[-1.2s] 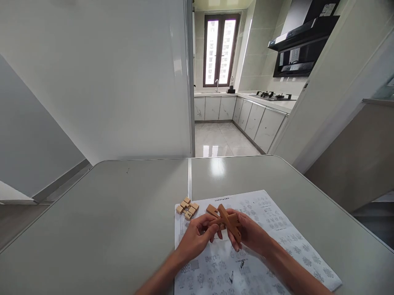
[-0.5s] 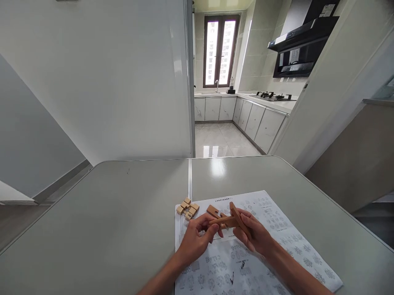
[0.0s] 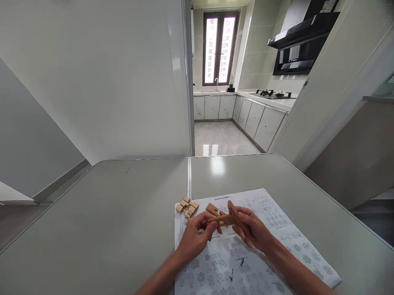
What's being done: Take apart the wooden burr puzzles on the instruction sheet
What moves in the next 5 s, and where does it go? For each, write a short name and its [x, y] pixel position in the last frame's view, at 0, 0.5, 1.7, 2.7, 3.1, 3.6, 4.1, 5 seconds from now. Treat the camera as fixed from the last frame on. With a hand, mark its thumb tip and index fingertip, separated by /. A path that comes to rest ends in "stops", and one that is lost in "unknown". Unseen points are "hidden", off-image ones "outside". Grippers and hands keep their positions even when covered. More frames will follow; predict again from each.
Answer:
brown wooden slat with side notch: [222, 219] [223, 222] [223, 225] [214, 209] [218, 225] [216, 232] [218, 231] [220, 234]
brown slotted wooden slat: [239, 219] [241, 222] [242, 221] [258, 199] [228, 208] [227, 209] [225, 210] [222, 215]
brown wooden slat with center cutout: [216, 212] [216, 212] [216, 212] [216, 212] [216, 212] [216, 212] [216, 212] [214, 221]
left hand: [219, 221]/[221, 225] [221, 226]/[220, 230] [223, 229]/[219, 236] [211, 215]/[206, 223] [213, 216]/[211, 227] [212, 220]/[208, 231] [209, 223]/[205, 230] [210, 224]/[205, 228]
right hand: [236, 212]/[226, 217] [242, 216]/[231, 224] [248, 222]/[234, 222] [254, 193]/[247, 197] [226, 206]/[224, 208] [225, 206]/[223, 205] [224, 207]/[221, 206] [222, 229]/[215, 212]

